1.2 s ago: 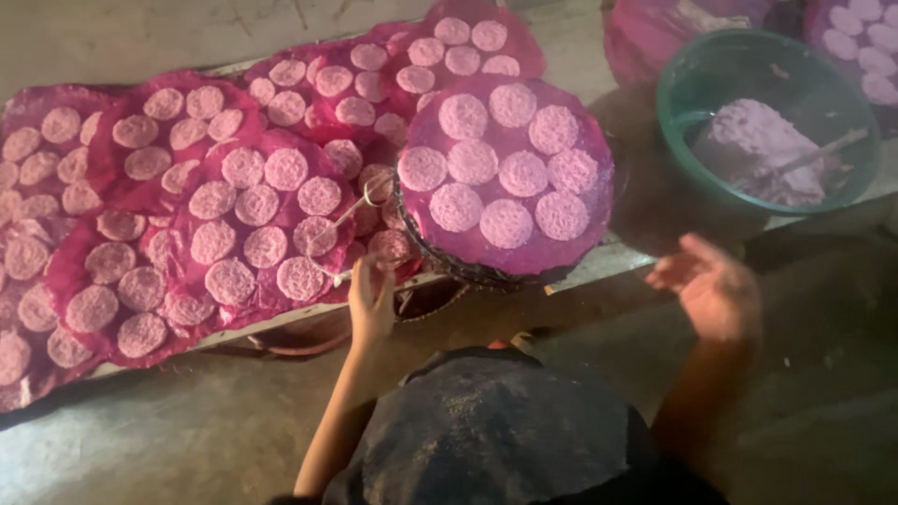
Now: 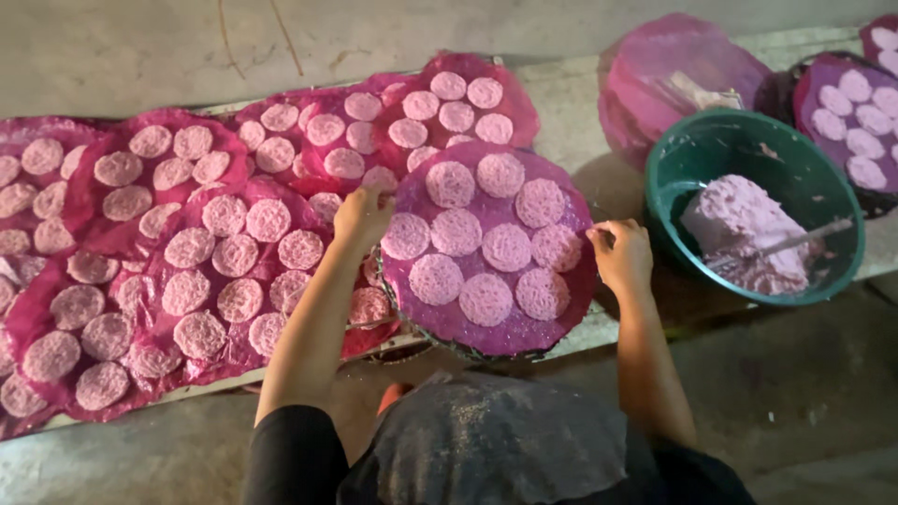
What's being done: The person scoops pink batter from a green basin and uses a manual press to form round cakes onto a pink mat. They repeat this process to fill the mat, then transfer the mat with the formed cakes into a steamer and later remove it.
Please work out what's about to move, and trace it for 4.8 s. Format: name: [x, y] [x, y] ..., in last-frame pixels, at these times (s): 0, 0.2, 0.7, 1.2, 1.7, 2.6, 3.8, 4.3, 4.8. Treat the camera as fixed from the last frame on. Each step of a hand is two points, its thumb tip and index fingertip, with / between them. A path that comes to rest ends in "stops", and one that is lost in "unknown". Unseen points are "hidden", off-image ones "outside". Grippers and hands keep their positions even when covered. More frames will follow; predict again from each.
round pink mat with cakes: [488, 245] [496, 248] [560, 244] [326, 165] [270, 173] stops
round pink mat with cakes: hidden hidden hidden [547, 251] [547, 251] [547, 251] [507, 252] [525, 226] [250, 217]
left hand: [392, 200]/[389, 190] [410, 203]/[403, 194] [479, 191]/[471, 180] [224, 122]/[208, 116] [330, 271]/[327, 260] [362, 136]/[360, 148] [406, 244]/[399, 222] [440, 186]/[430, 177] [167, 234]/[126, 229]
right hand: [588, 232]/[597, 228] [595, 235]/[609, 230] [681, 195]/[678, 199] [475, 113]/[481, 75] [670, 294]/[670, 278] [770, 444]/[768, 430] [602, 217]/[610, 210] [628, 172]/[634, 172] [409, 127]/[402, 99]

